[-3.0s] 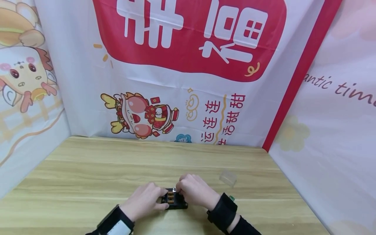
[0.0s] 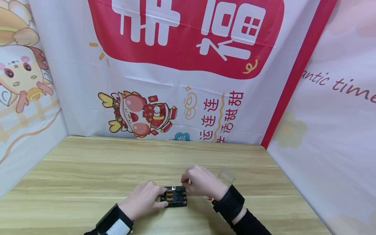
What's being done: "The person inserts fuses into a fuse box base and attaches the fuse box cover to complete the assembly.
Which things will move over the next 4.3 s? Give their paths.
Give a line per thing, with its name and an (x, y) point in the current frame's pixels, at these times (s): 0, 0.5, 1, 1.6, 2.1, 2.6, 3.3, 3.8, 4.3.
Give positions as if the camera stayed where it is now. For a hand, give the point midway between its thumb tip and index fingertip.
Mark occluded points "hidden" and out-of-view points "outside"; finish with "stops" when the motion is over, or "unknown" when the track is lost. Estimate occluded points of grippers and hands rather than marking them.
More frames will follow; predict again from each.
right hand: (180, 184) (181, 183) (184, 181) (193, 183) (201, 185) (212, 183) (225, 189) (225, 195) (226, 195)

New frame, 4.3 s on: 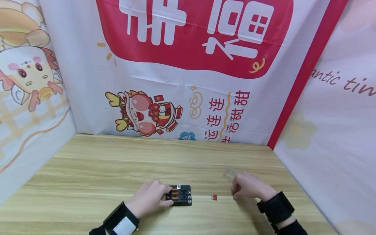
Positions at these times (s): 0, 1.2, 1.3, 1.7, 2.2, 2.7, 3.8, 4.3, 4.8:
green blade fuse: (234, 197) hidden hidden hidden hidden hidden (232, 194) (228, 190) (227, 185)
right hand: (231, 195) (230, 195) (231, 195) (232, 195) (232, 195) (232, 195) (231, 190) (226, 187) (224, 183)

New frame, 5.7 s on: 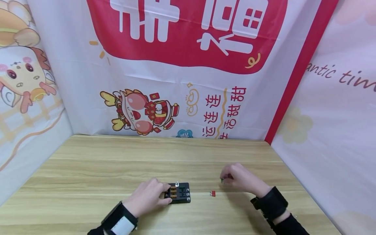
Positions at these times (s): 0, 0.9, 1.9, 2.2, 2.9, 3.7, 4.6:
green blade fuse: (222, 180) (216, 181) (208, 182) (204, 183) (196, 185) (187, 187) (182, 189)
right hand: (220, 179) (214, 180) (205, 182) (202, 183) (194, 184) (184, 187) (181, 189)

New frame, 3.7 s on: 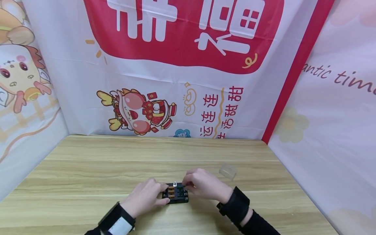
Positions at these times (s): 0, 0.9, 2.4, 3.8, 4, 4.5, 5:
green blade fuse: (184, 187) (180, 189) (179, 190) stops

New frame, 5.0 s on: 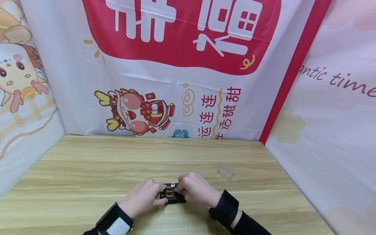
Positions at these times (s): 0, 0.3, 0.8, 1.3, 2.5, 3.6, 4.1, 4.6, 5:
right hand: (176, 190) (175, 190) (176, 191) (177, 191) (177, 190) (177, 189) (177, 189) (180, 187) (196, 182)

